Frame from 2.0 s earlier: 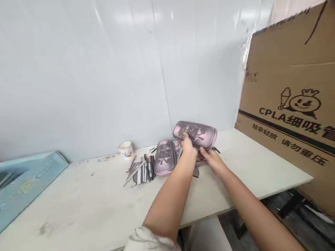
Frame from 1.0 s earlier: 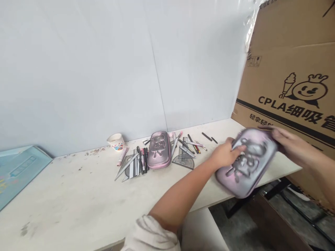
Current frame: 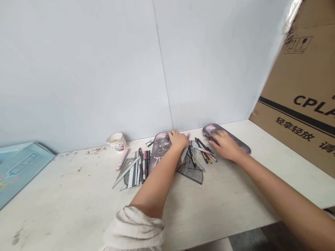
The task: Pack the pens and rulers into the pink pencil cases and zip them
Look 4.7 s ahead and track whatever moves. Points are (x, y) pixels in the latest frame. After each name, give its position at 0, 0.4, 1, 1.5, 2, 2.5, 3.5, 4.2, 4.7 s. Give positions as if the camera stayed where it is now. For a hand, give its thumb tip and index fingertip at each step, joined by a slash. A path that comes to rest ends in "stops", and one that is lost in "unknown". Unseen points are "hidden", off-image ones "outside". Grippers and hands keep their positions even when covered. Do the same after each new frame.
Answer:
thick pink pen: (187, 132) (188, 127) (169, 133) (176, 163) stops
black pen: (192, 158) (194, 168) (198, 186) (180, 170) stops
slim white and pink pen: (204, 151) (204, 151) (204, 151) (204, 151) (204, 151) (197, 150) (192, 158) stops
left hand: (190, 140)/(183, 138) (190, 126)/(193, 128) (168, 124)/(175, 133) (186, 137)/(188, 134) (186, 136)/(188, 135) (190, 156)/(194, 152) (180, 167)/(181, 167) (179, 166)/(179, 162) (179, 167)/(179, 163)
right hand: (211, 141)/(209, 138) (198, 144)/(198, 145) (200, 186)/(204, 187) (209, 152)/(208, 152) (212, 146)/(209, 143) (207, 155)/(200, 151) (196, 163)/(195, 160) stops

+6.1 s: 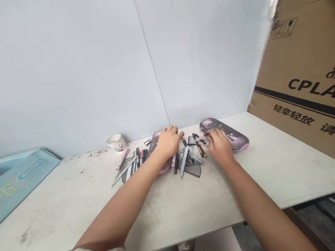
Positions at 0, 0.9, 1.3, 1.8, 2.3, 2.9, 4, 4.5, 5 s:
pink and black pencil case: (225, 135) (225, 135) (225, 135) (225, 135) (225, 135) (218, 136) (211, 135) (211, 140) (211, 140)
pink and black pencil case: (158, 146) (158, 146) (158, 146) (158, 146) (158, 146) (158, 146) (158, 146) (153, 157) (133, 149)
slim white and pink pen: (203, 137) (190, 139) (190, 136) (192, 137) hidden hidden hidden hidden hidden
bunch of pens and gray rulers: (191, 155) (191, 155) (191, 155) (191, 155) (189, 157) (191, 153) (201, 149) (197, 155) (197, 155)
left hand: (179, 140)/(181, 138) (181, 143)/(183, 140) (181, 140)/(183, 137) (182, 138)/(186, 136) (191, 144)/(197, 134) (207, 158)/(194, 145) (212, 152)/(198, 138) (152, 163)/(147, 155) (135, 164)/(125, 151)
right hand: (210, 139)/(204, 137) (201, 139)/(201, 141) (202, 138)/(201, 141) (202, 138)/(203, 148) (196, 148)/(202, 154) (219, 138)/(221, 132) (213, 140)/(217, 135) (169, 157)/(174, 151) (153, 165)/(154, 148)

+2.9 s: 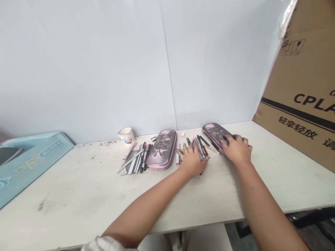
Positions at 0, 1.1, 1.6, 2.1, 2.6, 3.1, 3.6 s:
pink and black pencil case: (222, 139) (215, 137) (206, 142) stops
pink and black pencil case: (162, 149) (162, 149) (152, 151) (127, 140) (131, 145) (132, 145) (127, 147)
bunch of pens and gray rulers: (195, 152) (204, 149) (192, 153) stops
left hand: (209, 158)/(198, 145) (215, 153)/(203, 139) (158, 155)/(154, 148) (145, 152)/(137, 140) (144, 155)/(146, 141) (146, 154)/(149, 141) (146, 154)/(149, 141)
right hand: (223, 140)/(226, 136) (217, 142)/(221, 138) (174, 152)/(179, 147) (160, 157)/(163, 141) (158, 155)/(166, 150) (160, 154)/(166, 151) (161, 155)/(164, 152)

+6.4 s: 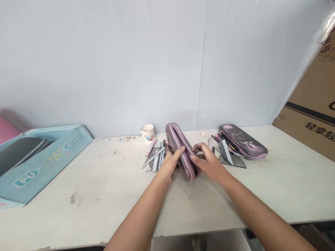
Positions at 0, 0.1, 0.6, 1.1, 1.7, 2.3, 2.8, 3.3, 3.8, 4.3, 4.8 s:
pink and black pencil case: (181, 151) (184, 150) (191, 149) (207, 150) (208, 151) (212, 152) stops
thick pink pen: (150, 148) (150, 148) (150, 148) (150, 148) (149, 148) (148, 157) (137, 167) (123, 158) (130, 169) (134, 167) (136, 158)
black pen: hidden hidden hidden (166, 156) (166, 156) hidden hidden hidden hidden (164, 157) (165, 141)
left hand: (182, 147)/(177, 143) (178, 145)/(179, 145) (174, 143)/(168, 137) (200, 171)/(197, 154) (150, 150)/(144, 151) (155, 155)/(160, 164) (141, 150)/(149, 157) (128, 146)/(136, 150) (134, 152)/(139, 156) (137, 151)/(141, 155) (144, 159)/(148, 156)
right hand: (193, 156)/(193, 151) (202, 150)/(200, 147) (209, 158)/(213, 157) (231, 156)/(232, 156) (216, 152)/(215, 148) (151, 145)/(151, 154) (138, 152)/(143, 148) (128, 147)/(134, 144) (147, 151)/(149, 149) (166, 179)/(166, 178) (166, 145)/(168, 141)

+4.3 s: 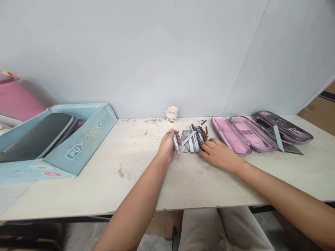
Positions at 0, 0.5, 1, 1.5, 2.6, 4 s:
thick pink pen: (176, 143) (186, 133) (186, 135) (178, 134) (181, 130) (229, 131)
black pen: (197, 137) (209, 120) (196, 127) (187, 125) (208, 130) hidden
left hand: (174, 129)/(178, 133) (189, 135)/(189, 134) (189, 140)/(190, 137) (183, 137)/(183, 138) (182, 131)/(182, 131) (225, 139)/(222, 138)
right hand: (206, 155)/(202, 155) (219, 121)/(218, 118) (204, 120)/(203, 120) (187, 118)/(191, 124) (206, 131)/(199, 130) (232, 129)/(229, 130)

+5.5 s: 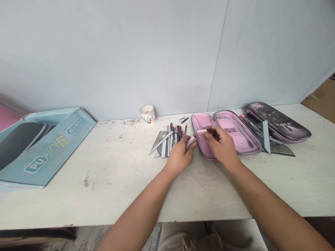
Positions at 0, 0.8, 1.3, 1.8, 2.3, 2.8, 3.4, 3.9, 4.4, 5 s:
thick pink pen: (191, 142) (194, 142) (194, 143) (183, 140) (171, 138) (171, 142) (170, 144) (170, 144) (219, 125) hidden
left hand: (195, 144)/(193, 142) (197, 147)/(197, 146) (197, 147)/(196, 143) (190, 132)/(191, 139) (160, 124)/(173, 128) (160, 126)/(175, 130) (159, 129)/(173, 133) (159, 129)/(172, 135) (209, 108)/(222, 117) (246, 130)/(241, 129)
right hand: (206, 134)/(204, 130) (202, 138)/(200, 138) (200, 139)/(198, 142) (205, 138)/(192, 132) (195, 146)/(187, 151) (193, 147)/(188, 155) (191, 150)/(186, 158) (187, 151)/(184, 157) (227, 140)/(230, 140) (252, 136)/(250, 135)

